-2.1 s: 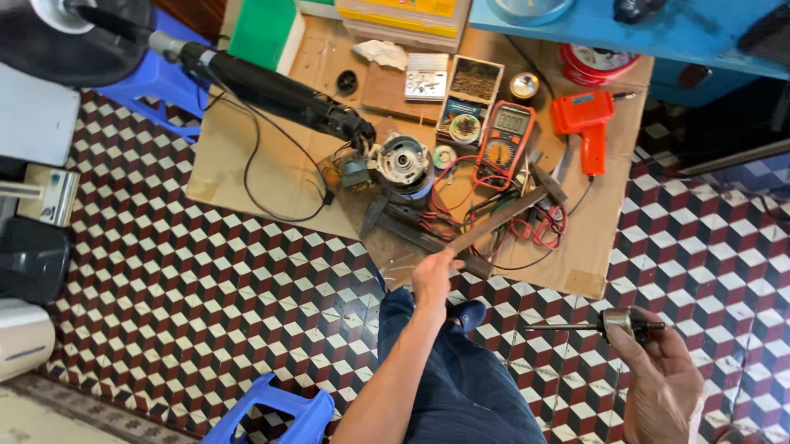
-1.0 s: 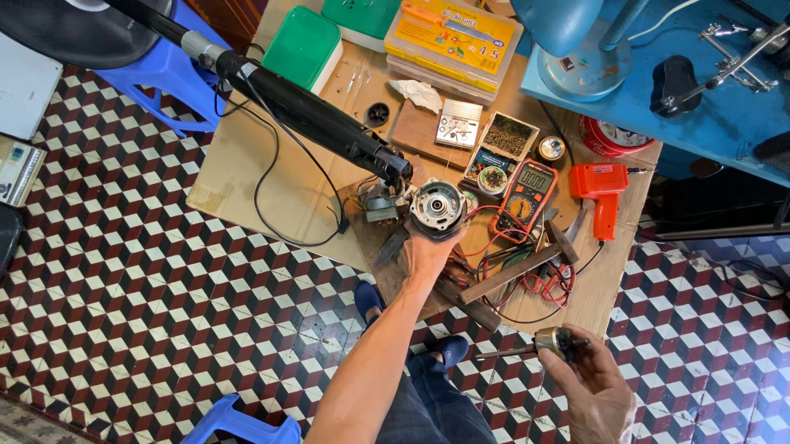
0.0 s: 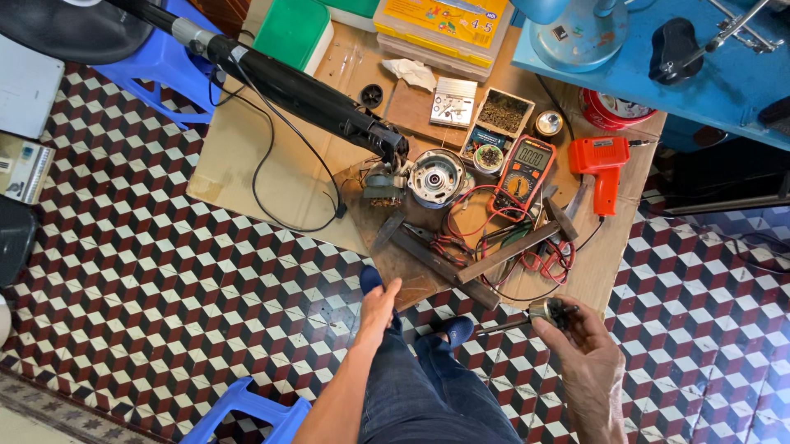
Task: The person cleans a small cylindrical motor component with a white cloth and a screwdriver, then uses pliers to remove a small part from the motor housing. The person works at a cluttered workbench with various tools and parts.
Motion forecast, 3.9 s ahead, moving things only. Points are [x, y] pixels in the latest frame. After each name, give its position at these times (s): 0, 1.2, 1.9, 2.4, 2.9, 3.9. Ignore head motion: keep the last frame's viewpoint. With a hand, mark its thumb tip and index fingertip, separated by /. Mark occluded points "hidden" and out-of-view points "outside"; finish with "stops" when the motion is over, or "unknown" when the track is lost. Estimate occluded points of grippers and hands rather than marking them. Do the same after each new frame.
metal motor rotor with shaft: [543, 313] [538, 346] [421, 231] [405, 216] [421, 201] [411, 236]
dark wooden board: [405, 265] [426, 238] [392, 215] stops
left hand: [394, 279]/[388, 291] [447, 265]/[440, 280] [391, 245]/[386, 229] [393, 231]/[391, 213] [408, 236]/[403, 221] [350, 242]/[357, 242]
right hand: [540, 324]/[556, 303] [534, 361]/[559, 336] [409, 240]/[440, 225] [393, 218]/[418, 203] [401, 203]/[432, 190] [404, 234]/[436, 231]

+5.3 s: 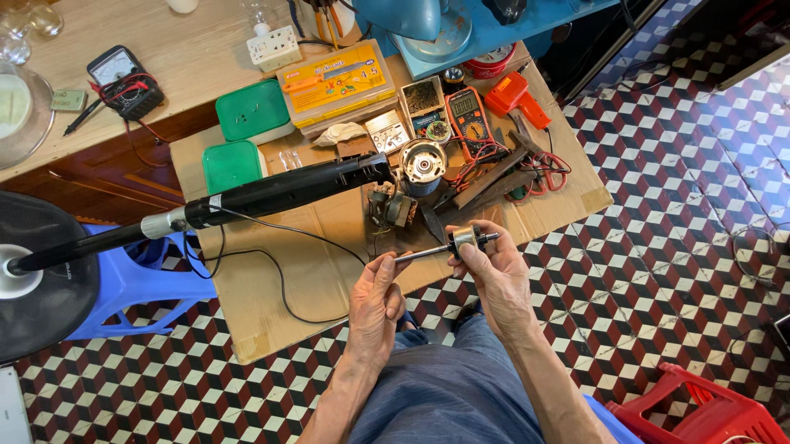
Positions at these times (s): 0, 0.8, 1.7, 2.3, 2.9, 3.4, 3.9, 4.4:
metal motor rotor with shaft: [462, 242] [443, 247] [418, 247] [419, 244] [425, 243] [427, 245] [419, 240] [417, 241]
left hand: [383, 261]/[397, 258] [380, 263]/[401, 258] [407, 258]/[420, 241] [408, 257]/[414, 227] [415, 254]/[422, 230] [419, 254]/[423, 234] [401, 244]/[418, 251] [393, 239]/[424, 244]
right hand: [469, 249]/[472, 224] [443, 261]/[454, 231] [435, 267]/[440, 237] [440, 255]/[438, 243] [446, 252]/[444, 242] [452, 255]/[448, 244] [444, 257]/[443, 238] [438, 255]/[439, 237]

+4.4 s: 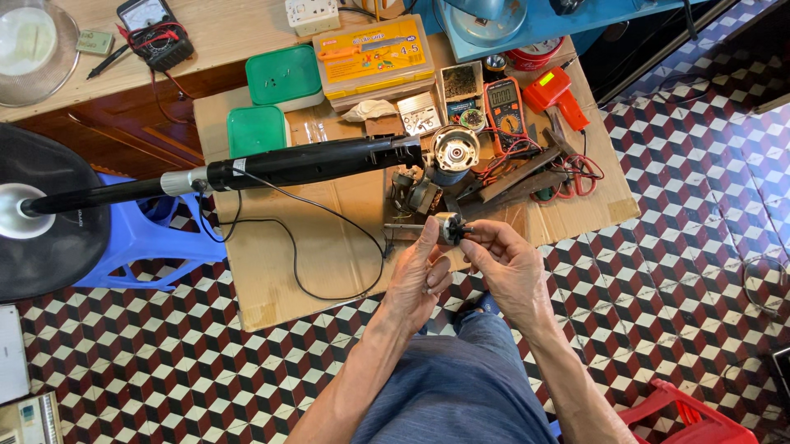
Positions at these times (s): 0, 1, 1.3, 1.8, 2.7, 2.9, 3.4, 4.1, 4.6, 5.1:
metal motor rotor with shaft: [446, 229] [414, 218] [389, 194] [452, 165] [442, 195] [438, 202] [446, 190] [453, 164] [425, 125] [418, 120]
hammer with light wooden handle: [522, 171] [522, 171] [522, 171] [522, 171] [541, 152] [543, 171] [536, 114] stops
red-handled needle-nose pliers: hidden hidden hidden hidden hidden hidden hidden [565, 170] [526, 151] [489, 139]
left hand: [425, 224]/[453, 233] [405, 211]/[418, 224] [385, 189]/[385, 205] [450, 166]/[456, 180] [425, 191]/[444, 197] [421, 196]/[443, 202] [428, 184]/[448, 187] [446, 161]/[454, 176] [426, 128]/[431, 130] [417, 123]/[420, 119]
right hand: [465, 246]/[467, 228] [460, 252]/[460, 233] [504, 250]/[500, 243] [580, 162]/[574, 163] [515, 190]/[508, 177] [508, 193]/[505, 189] [489, 205]/[483, 202] [573, 163]/[553, 156] [519, 165]/[514, 175] [487, 146]/[487, 130]

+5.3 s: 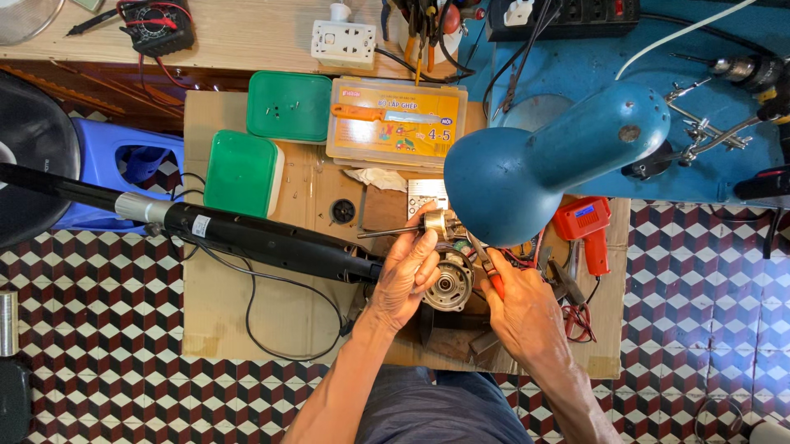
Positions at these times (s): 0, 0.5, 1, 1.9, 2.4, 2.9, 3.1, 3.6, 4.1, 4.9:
metal motor rotor with shaft: [433, 224] [441, 226] [441, 227] [438, 225] [437, 224] [443, 225] [444, 223] [456, 232] [525, 233] [502, 262]
red-handled needle-nose pliers: [489, 269] [482, 266] [480, 266] [479, 270] [479, 271] [481, 270] [482, 270] [501, 272] [560, 278] [542, 293]
left hand: [430, 236]/[436, 207] [439, 242]/[440, 207] [440, 244]/[439, 206] [433, 228]/[443, 201] [431, 215]/[450, 224] [444, 222]/[453, 211] [441, 218]/[453, 213] [432, 259]/[431, 261] [463, 315]/[469, 295] [511, 293]/[499, 248]
right hand: [486, 286]/[493, 250] [479, 281]/[486, 241] [477, 286]/[484, 245] [469, 278]/[481, 253] [470, 277]/[483, 255] [468, 276]/[479, 254] [469, 276]/[483, 252] [490, 282]/[500, 255] [547, 288]/[551, 274] [536, 307]/[541, 279]

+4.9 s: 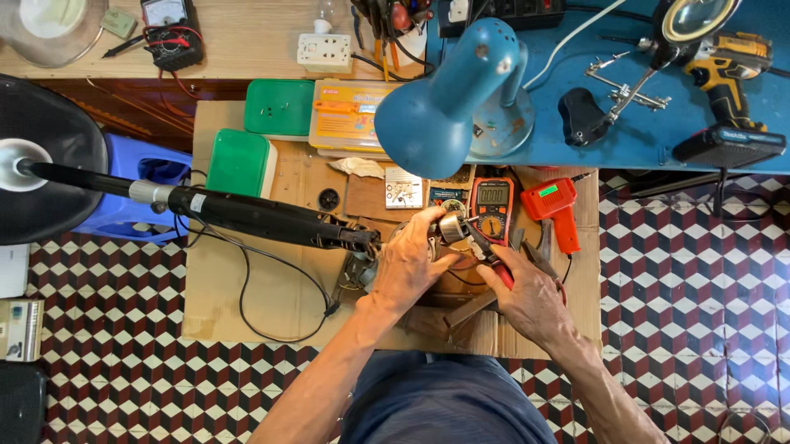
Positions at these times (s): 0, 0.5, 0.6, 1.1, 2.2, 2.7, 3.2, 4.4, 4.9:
metal motor rotor with shaft: [451, 228] [418, 217] [414, 225] [400, 227] [399, 215] [424, 234] [423, 236] [423, 233] [414, 234]
red-handled needle-nose pliers: [492, 259] [464, 246] [460, 248] [452, 246] [478, 237] [480, 217] [483, 215] [486, 211] [477, 257]
left hand: [457, 254]/[439, 208] [421, 230]/[418, 217] [415, 224]/[417, 225] [394, 216]/[382, 253] [401, 235]/[386, 211] [417, 243]/[416, 216] [421, 246]/[414, 217] [430, 246]/[413, 213] [427, 246]/[414, 221]
right hand: [485, 270]/[493, 249] [455, 259]/[466, 237] [454, 260]/[463, 237] [443, 259]/[449, 235] [465, 235]/[461, 236] [450, 228]/[454, 218] [456, 224]/[459, 213] [459, 221]/[458, 211] [472, 271]/[479, 265]

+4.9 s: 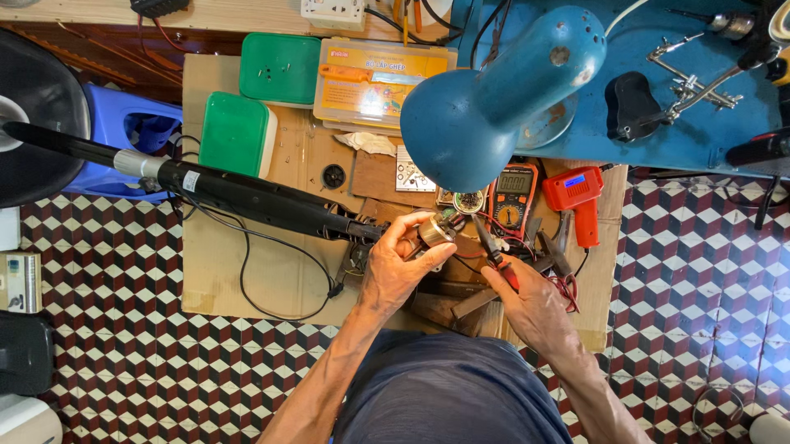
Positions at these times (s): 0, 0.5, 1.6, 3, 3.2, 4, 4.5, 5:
metal motor rotor with shaft: [433, 233] [434, 240] [435, 241] [437, 242] [437, 241] [425, 248] [425, 255] [413, 276]
red-handled needle-nose pliers: [497, 258] [484, 262] [485, 265] [489, 268] [488, 267] [484, 267] [476, 273] [596, 227]
left hand: [447, 249]/[434, 217] [452, 258]/[429, 220] [456, 258]/[439, 216] [448, 258]/[447, 227] [450, 261]/[441, 227] [443, 263]/[430, 227] [446, 263]/[442, 230] [424, 285]/[432, 244]
right hand: [491, 274]/[498, 265] [485, 278]/[488, 235] [477, 276]/[483, 249] [477, 279]/[485, 253] [476, 278]/[484, 252] [471, 279]/[479, 258] [468, 284]/[471, 258] [550, 237]/[552, 235]

